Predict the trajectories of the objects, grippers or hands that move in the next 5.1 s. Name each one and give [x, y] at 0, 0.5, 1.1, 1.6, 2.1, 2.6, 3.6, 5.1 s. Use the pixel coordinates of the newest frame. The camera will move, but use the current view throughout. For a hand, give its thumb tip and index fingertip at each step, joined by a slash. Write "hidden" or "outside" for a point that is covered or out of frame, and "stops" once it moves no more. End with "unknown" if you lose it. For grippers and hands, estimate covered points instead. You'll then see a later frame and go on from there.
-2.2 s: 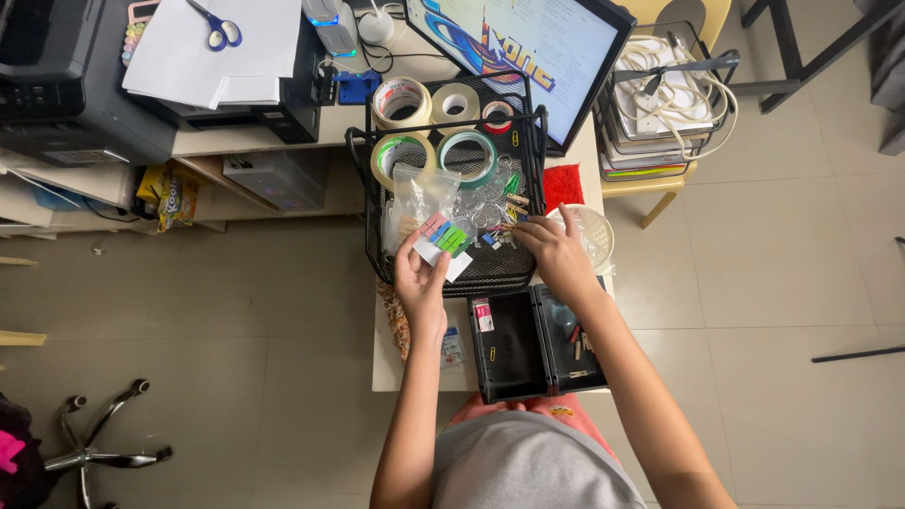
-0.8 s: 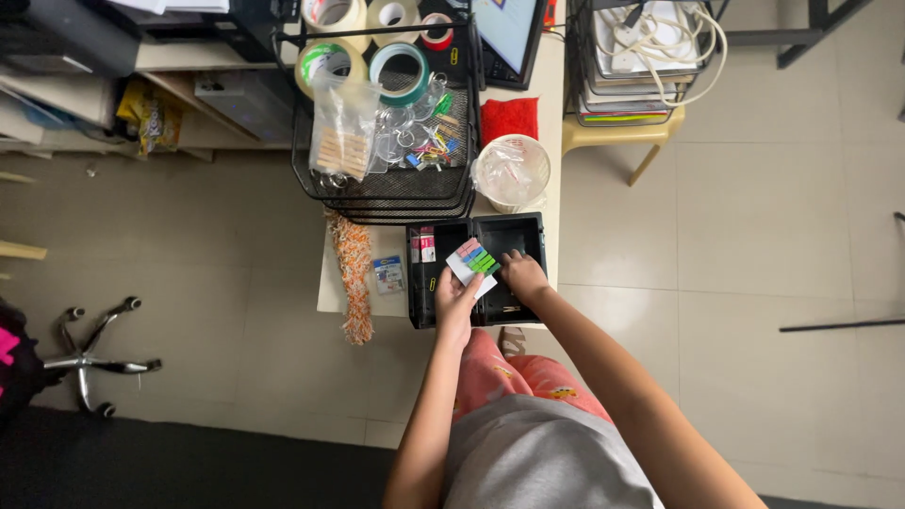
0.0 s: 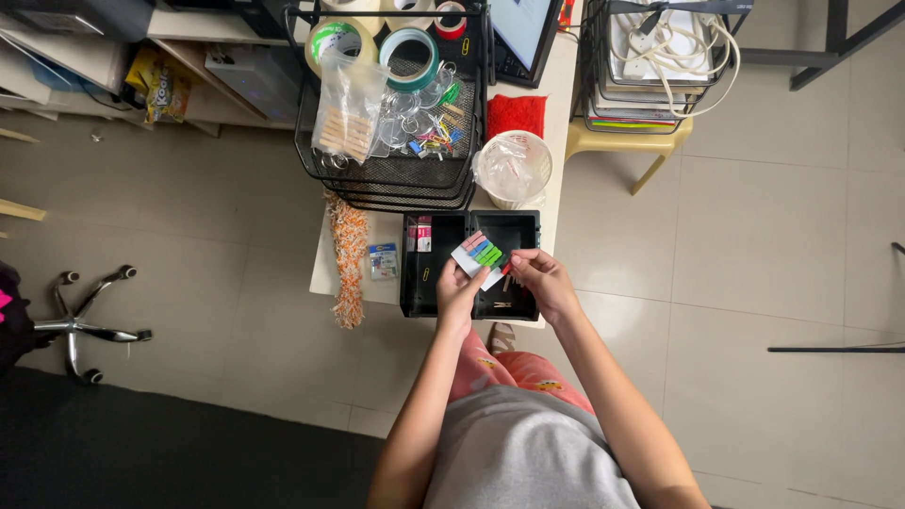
white card with colored clothespins: [479, 259] [485, 257] [486, 255] [487, 255] [458, 248] [450, 250] [445, 253] [467, 253]
red mini clothespin: [506, 269] [515, 260] [507, 263] [507, 263] [482, 253] [470, 255] [466, 259] [489, 264]
left hand: [487, 269]/[474, 249] [493, 265]/[480, 244] [494, 265]/[481, 246] [497, 263]/[485, 238] [479, 262]/[459, 232] [463, 262]/[460, 249] [455, 266]/[456, 256] [477, 272]/[473, 261]
right hand: [518, 258]/[514, 254] [526, 251]/[526, 249] [518, 255]/[518, 253] [518, 256]/[517, 254] [511, 265]/[509, 264] [505, 288]/[509, 288] [510, 288]/[510, 281] [510, 264]/[514, 252]

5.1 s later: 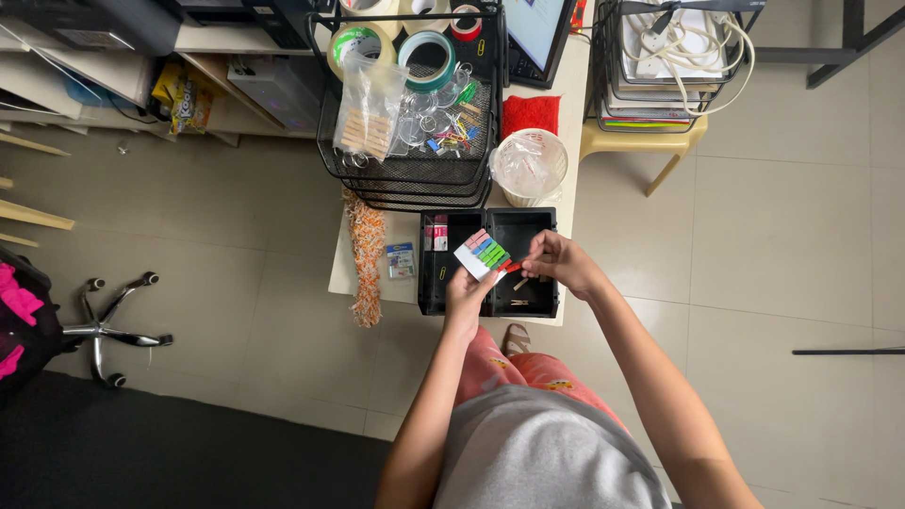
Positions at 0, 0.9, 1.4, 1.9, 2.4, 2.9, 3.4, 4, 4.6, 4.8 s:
white card with colored clothespins: [482, 254] [495, 259] [492, 260] [496, 289] [472, 267] [481, 253] [491, 243] [511, 244] stops
red mini clothespin: [505, 264] [514, 270] [513, 272] [510, 283] [476, 252] [473, 237] [480, 228] [501, 230] stops
red mini clothespin: [515, 267] [517, 276] [516, 277] [516, 284] [479, 248] [473, 231] [480, 223] [502, 224] stops
left hand: [493, 273]/[488, 262] [505, 278]/[499, 262] [504, 277]/[500, 262] [500, 291]/[501, 283] [461, 267]/[466, 264] [475, 264]/[475, 256] [488, 258]/[484, 247] [506, 260]/[502, 246] stops
right hand: [526, 265]/[530, 253] [530, 272]/[542, 257] [523, 267]/[529, 253] [503, 273]/[493, 264] [515, 285]/[506, 276] [520, 276]/[516, 270] [537, 266]/[531, 266] stops

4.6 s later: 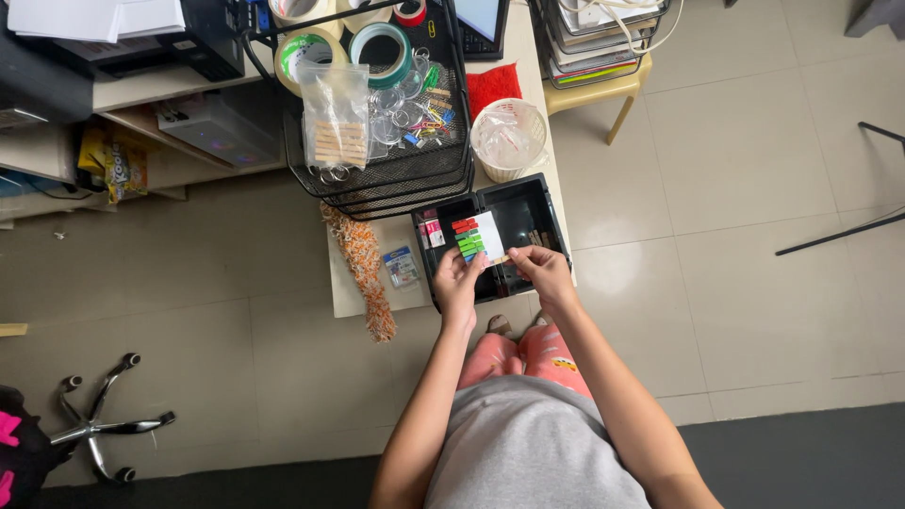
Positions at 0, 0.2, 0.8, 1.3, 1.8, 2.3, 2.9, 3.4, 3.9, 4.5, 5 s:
wooden mini clothespin: hidden hidden hidden [509, 249] [511, 250] [510, 254] [509, 257] [492, 252] [496, 262] [496, 256] [506, 263]
right hand: [511, 252]/[509, 258] [511, 254]/[507, 256] [521, 272]/[517, 272] [518, 239]/[517, 234] [521, 242]/[522, 243] [518, 247]/[522, 248] [520, 251]/[524, 251] [518, 242]/[514, 239] [518, 270]/[511, 263] [526, 259]/[519, 252] [527, 258]/[517, 256]

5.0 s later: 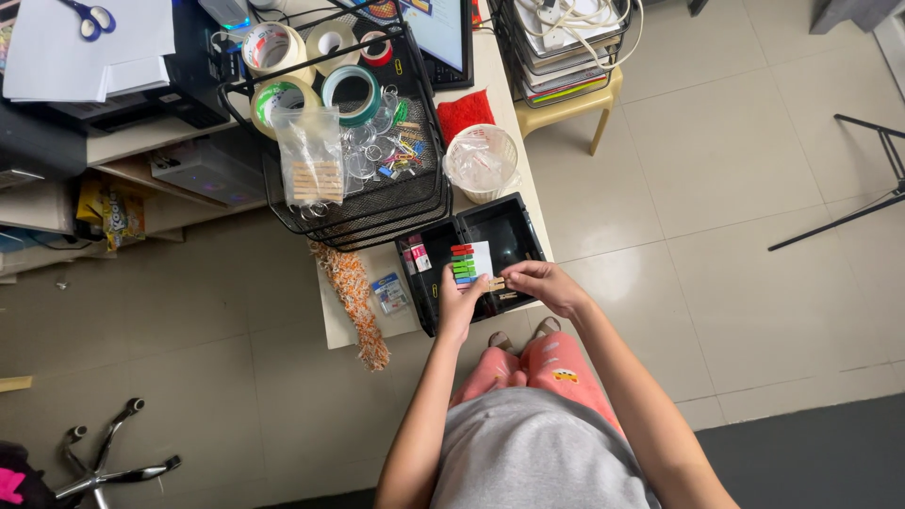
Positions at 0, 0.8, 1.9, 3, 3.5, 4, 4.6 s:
wooden mini clothespin: [495, 287] [499, 284] [493, 278] [493, 273] [496, 266] [500, 271] [505, 277]
wooden mini clothespin: [495, 281] [499, 278] [492, 274] [492, 269] [495, 262] [498, 266] [504, 272]
wooden mini clothespin: [508, 277] [512, 271] [500, 270] [498, 265] [502, 258] [505, 262] [509, 267]
right hand: [515, 274]/[505, 273] [518, 264]/[511, 263] [504, 270]/[502, 266] [505, 273]/[507, 263] [509, 264]/[511, 259] [510, 271]/[516, 264] [532, 250]/[522, 241]

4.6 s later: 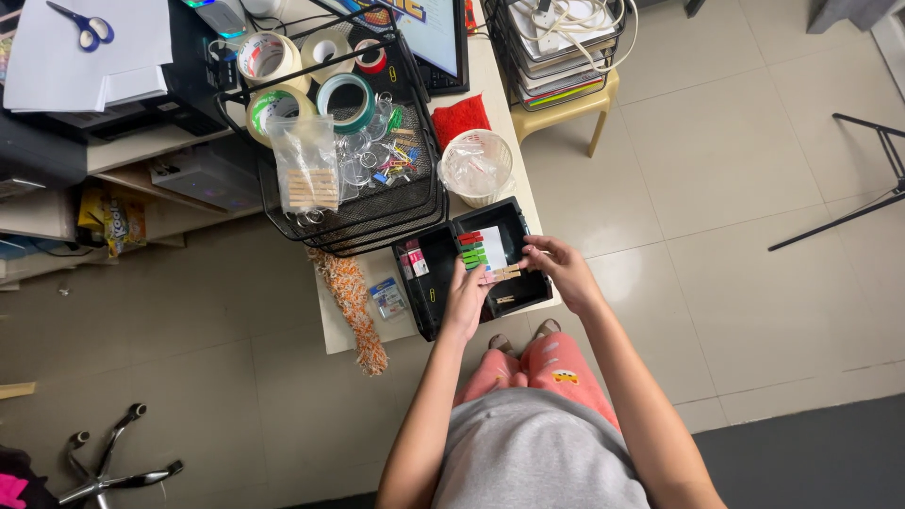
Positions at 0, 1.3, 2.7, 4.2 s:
white card with colored clothespins: [484, 250] [496, 255] [450, 257] [473, 264]
red mini clothespin: [471, 240] [485, 246] [437, 249] [464, 252]
red mini clothespin: [470, 235] [484, 240] [436, 243] [463, 247]
wooden mini clothespin: [506, 277] [517, 275] [477, 276] [493, 287]
wooden mini clothespin: [505, 273] [516, 270] [476, 269] [493, 282]
wooden mini clothespin: [511, 267] [516, 265] [474, 263] [493, 276]
wooden mini clothespin: [505, 298] [505, 298] [505, 298] [495, 270]
left hand: [481, 266]/[479, 248] [500, 269]/[488, 250] [464, 267]/[448, 255] [481, 276]/[467, 263]
right hand: [533, 250]/[523, 241] [527, 255]/[529, 261] [504, 273]/[500, 274] [508, 269]/[519, 264]

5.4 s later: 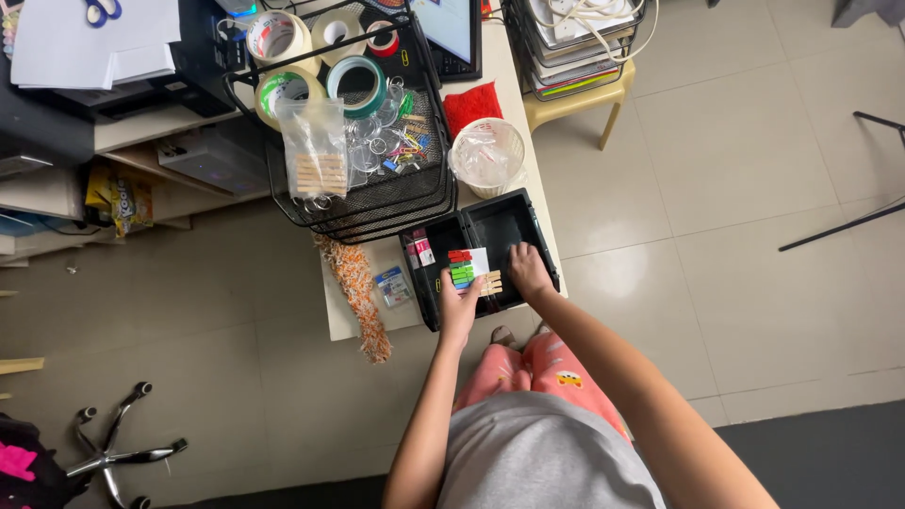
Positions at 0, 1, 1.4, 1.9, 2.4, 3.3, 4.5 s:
white card with colored clothespins: [470, 267] [480, 265] [481, 264] [481, 265] [485, 268] [490, 264] [410, 229]
red mini clothespin: [460, 259] [472, 254] [473, 254] [473, 255] [477, 256] [480, 253] [397, 224]
red mini clothespin: [458, 253] [470, 249] [471, 248] [471, 249] [476, 250] [479, 248] [394, 218]
wooden mini clothespin: [492, 291] [499, 289] [500, 288] [500, 290] [504, 293] [510, 288] [444, 247]
wooden mini clothespin: [492, 286] [499, 283] [500, 283] [500, 284] [504, 287] [510, 282] [442, 240]
wooden mini clothespin: [491, 280] [499, 278] [500, 277] [500, 278] [505, 282] [511, 276] [440, 233]
wooden mini clothespin: [491, 274] [500, 272] [499, 273] [501, 273] [505, 276] [511, 271] [436, 228]
wooden mini clothespin: hidden hidden hidden [519, 266] [529, 273] [513, 263] [435, 222]
left hand: [481, 276]/[468, 270] [489, 274]/[475, 265] [491, 274]/[474, 264] [490, 274]/[477, 265] [494, 277]/[480, 266] [500, 273]/[484, 264] [423, 232]/[408, 227]
right hand: [521, 266]/[524, 259] [512, 273]/[502, 261] [508, 278]/[504, 264] [529, 263]/[522, 259] [535, 263]/[534, 260] [525, 259]/[521, 258] [448, 170]/[449, 167]

